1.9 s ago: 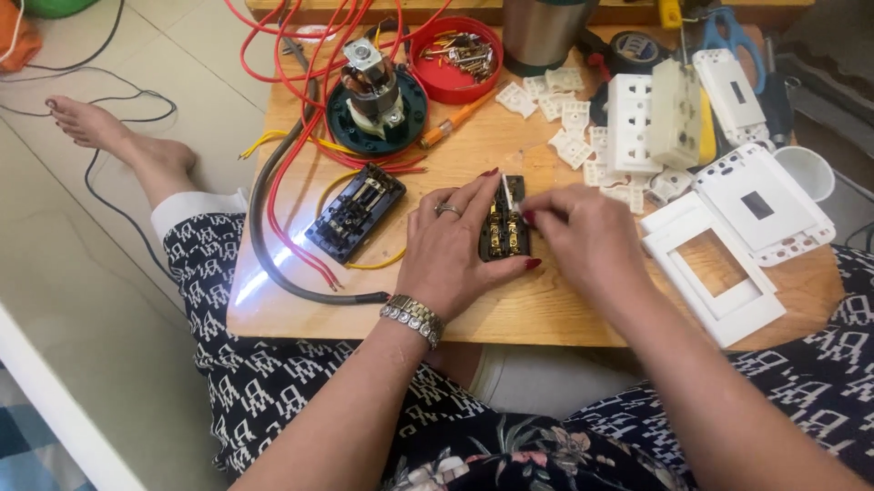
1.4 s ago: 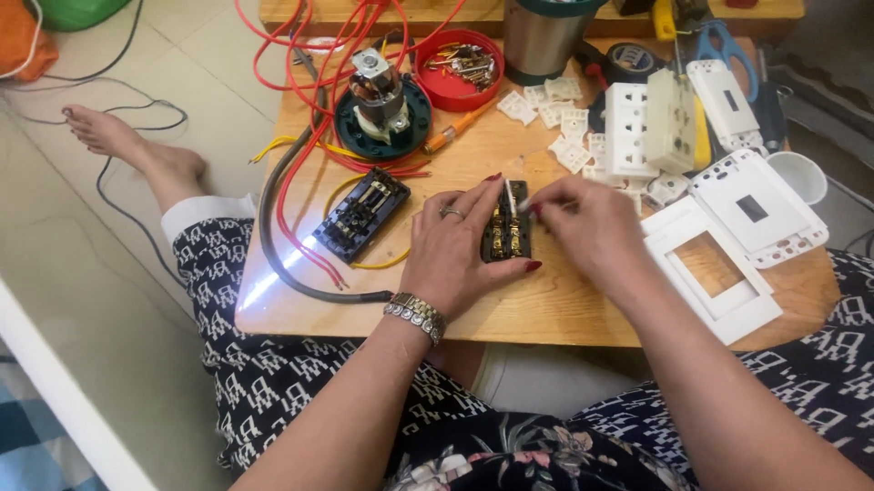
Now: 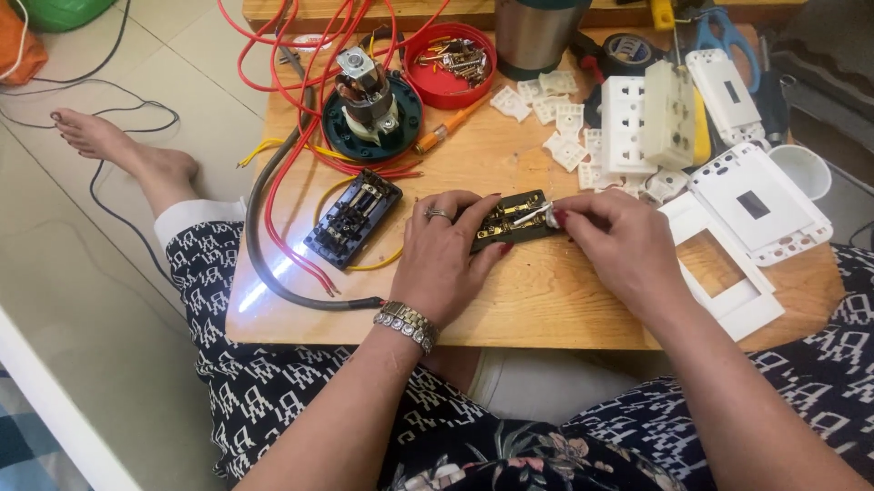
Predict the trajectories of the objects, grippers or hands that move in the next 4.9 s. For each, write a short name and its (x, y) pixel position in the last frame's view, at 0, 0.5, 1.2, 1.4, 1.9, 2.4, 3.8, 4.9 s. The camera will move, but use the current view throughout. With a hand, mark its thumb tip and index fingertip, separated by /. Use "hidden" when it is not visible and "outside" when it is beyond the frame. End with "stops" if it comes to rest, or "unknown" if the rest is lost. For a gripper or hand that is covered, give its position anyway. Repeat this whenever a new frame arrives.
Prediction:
small white cleaning wad: (552, 215) (551, 217) (549, 210) (550, 216) (547, 211) (560, 193) (506, 205) (489, 212)
left hand: (503, 248)/(498, 198) (502, 248)/(497, 198) (503, 248)/(497, 199) (503, 248)/(496, 200) (501, 246)/(497, 199) (503, 248)/(500, 198) (510, 257)/(477, 173) (512, 259)/(478, 175)
right hand: (568, 219)/(557, 206) (565, 225)/(558, 210) (564, 219)/(559, 211) (563, 225)/(559, 219) (563, 217)/(559, 215) (576, 203)/(569, 193) (522, 199)/(510, 199) (503, 203)/(494, 206)

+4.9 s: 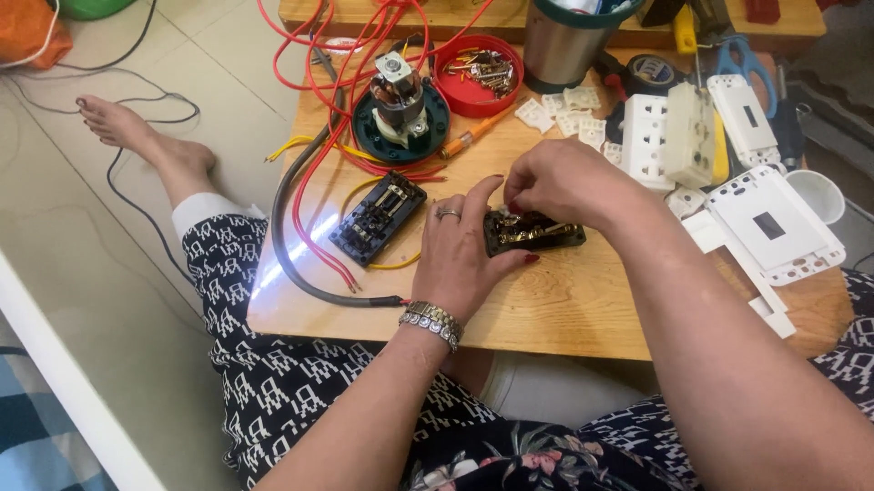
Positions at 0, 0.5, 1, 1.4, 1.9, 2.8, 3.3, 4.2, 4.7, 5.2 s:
small white cleaning wad: (508, 214) (554, 200) (580, 206) (561, 222) (558, 207) (561, 214) (560, 212) (561, 221) (562, 223) (560, 200)
left hand: (529, 261)/(500, 177) (529, 256)/(505, 186) (532, 255)/(506, 205) (536, 257)/(512, 207) (535, 255)/(513, 208) (536, 256)/(514, 208) (536, 256)/(512, 208) stops
right hand: (524, 205)/(513, 209) (573, 196)/(561, 198) (590, 215)/(584, 208) (569, 229)/(568, 222) (571, 216)/(569, 208) (572, 223)/(571, 212) (574, 221)/(568, 215) (574, 235)/(568, 224) (569, 232)/(569, 224) (573, 209)/(565, 187)

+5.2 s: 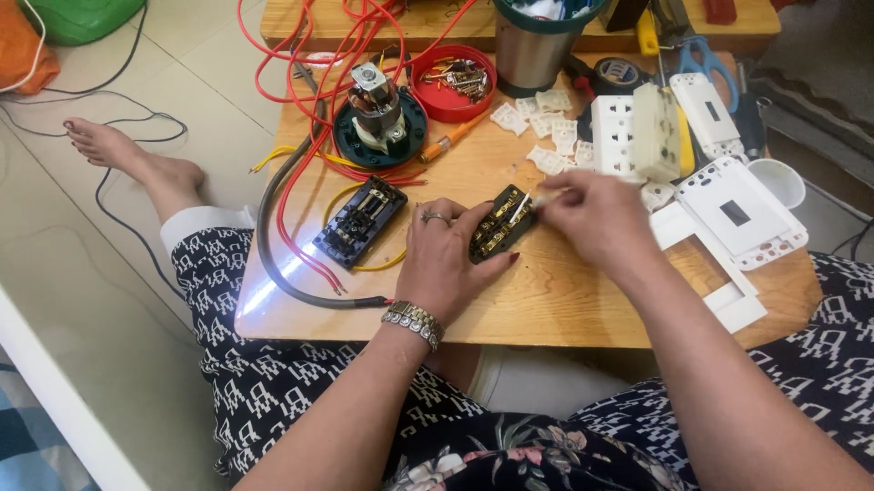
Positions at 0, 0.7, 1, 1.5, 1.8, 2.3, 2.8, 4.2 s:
black socket base with brass contacts: (501, 225) (508, 227) (512, 226) (512, 224) (510, 223) (508, 220) (509, 220) (513, 205)
small white cleaning wad: (535, 203) (541, 207) (534, 216) (540, 199) (528, 227) (523, 237) (526, 236) (555, 211)
left hand: (515, 257)/(486, 209) (521, 276)/(495, 211) (527, 277)/(496, 212) (525, 272)/(496, 210) (525, 271)/(493, 210) (518, 271)/(490, 208) (520, 270)/(490, 207) (511, 255)/(500, 215)
right hand: (547, 212)/(539, 191) (553, 203)/(549, 200) (541, 219)/(536, 217) (550, 199)/(548, 200) (538, 236)/(538, 234) (529, 250)/(535, 250) (535, 245)/(539, 246) (565, 220)/(567, 209)

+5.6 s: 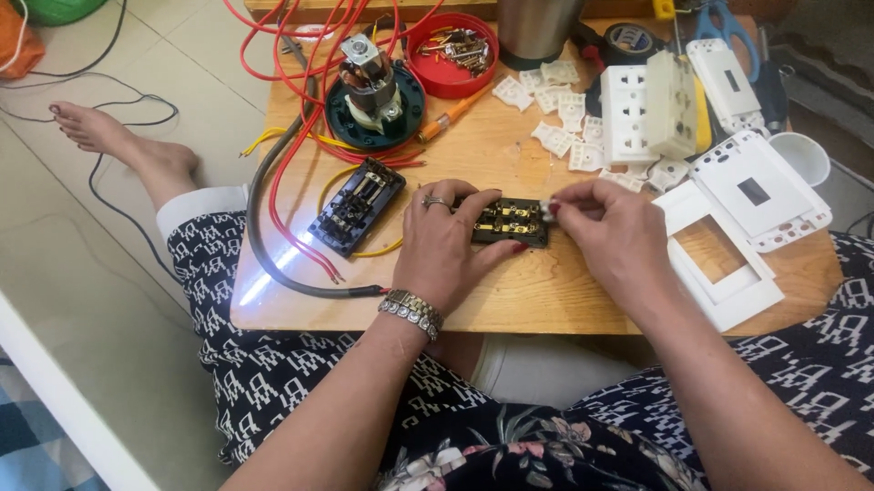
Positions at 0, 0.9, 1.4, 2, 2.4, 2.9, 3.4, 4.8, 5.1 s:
black socket base with brass contacts: (504, 221) (504, 222) (504, 222) (504, 220) (499, 217) (497, 213) (511, 209) (519, 209) (521, 209)
small white cleaning wad: (548, 211) (542, 229) (544, 220) (542, 232) (538, 225) (540, 209) (552, 198) (520, 224) (527, 224)
right hand: (556, 211)/(557, 204) (551, 230)/(553, 229) (552, 226)/(553, 223) (555, 238)/(556, 236) (553, 226)/(555, 219) (543, 222)/(547, 212) (560, 207)/(557, 199) (538, 226)/(535, 219) (544, 229)/(541, 223)

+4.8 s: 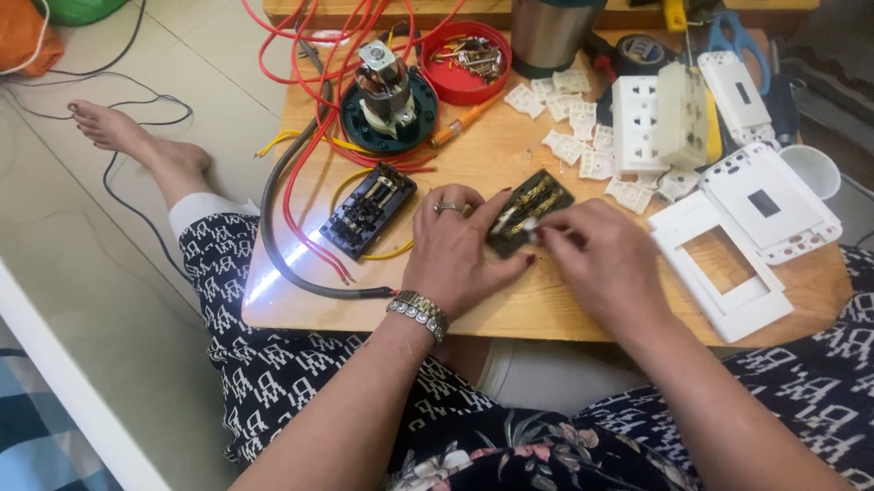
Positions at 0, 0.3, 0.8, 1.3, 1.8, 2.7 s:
small white cleaning wad: (530, 228) (537, 228) (513, 248) (518, 247) (568, 206) (553, 215)
left hand: (526, 252)/(505, 197) (530, 257)/(509, 196) (538, 272)/(510, 193) stops
right hand: (547, 230)/(545, 223) (554, 234)/(550, 227) (536, 254)/(530, 246) (534, 258)/(529, 249) (581, 214)/(580, 212) (568, 217)/(564, 215)

